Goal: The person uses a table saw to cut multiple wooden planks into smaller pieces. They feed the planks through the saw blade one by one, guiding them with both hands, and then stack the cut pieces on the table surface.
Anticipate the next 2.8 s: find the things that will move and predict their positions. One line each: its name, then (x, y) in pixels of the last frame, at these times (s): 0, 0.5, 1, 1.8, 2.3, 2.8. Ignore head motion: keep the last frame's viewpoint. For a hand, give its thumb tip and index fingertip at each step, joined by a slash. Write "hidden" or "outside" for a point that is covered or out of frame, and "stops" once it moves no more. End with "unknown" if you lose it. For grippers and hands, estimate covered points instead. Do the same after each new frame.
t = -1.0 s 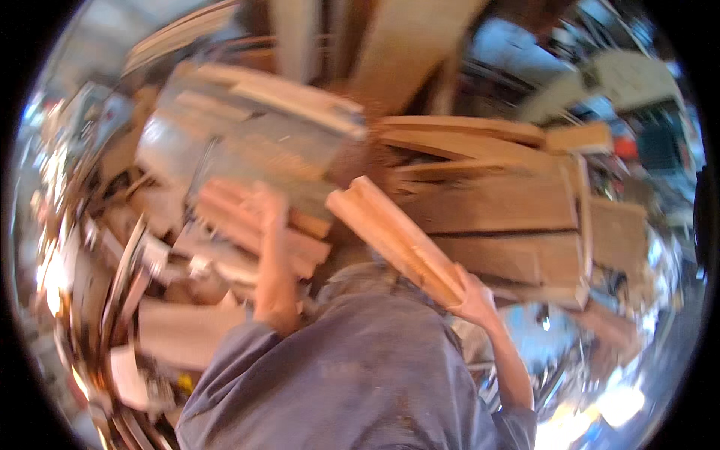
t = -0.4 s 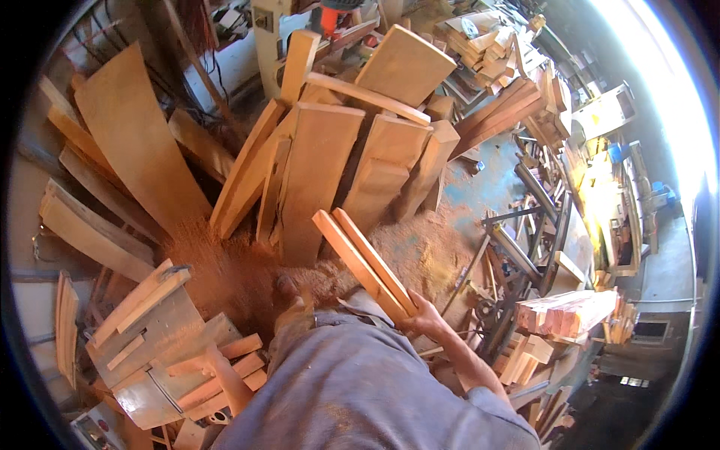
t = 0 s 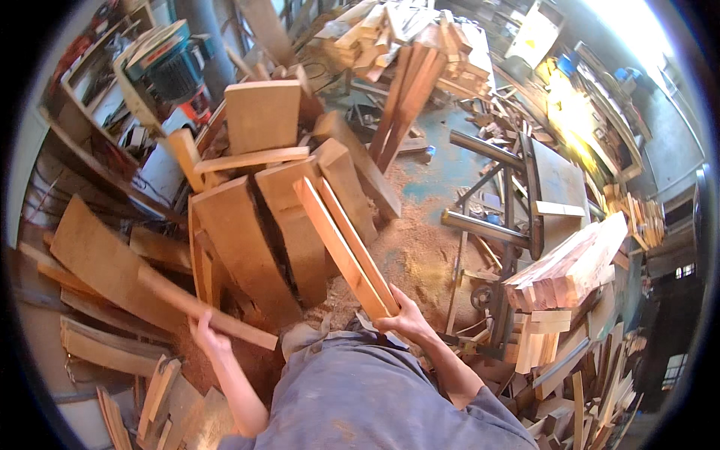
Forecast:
pair of wooden battens: (347, 247) (402, 189) (416, 150) (442, 34) stops
single wooden batten: (207, 312) (372, 186) (398, 155) (434, 35) stops
left hand: (210, 315)/(199, 306) (406, 195)/(405, 188) (434, 133)/(428, 134) (359, 197)/(350, 191) (383, 136)/(377, 127) (402, 52)/(391, 42)
right hand: (375, 325)/(386, 286) (409, 267)/(438, 230) (432, 175)/(441, 161) (451, 193)/(454, 191) (442, 162)/(443, 160) (459, 138)/(461, 135)

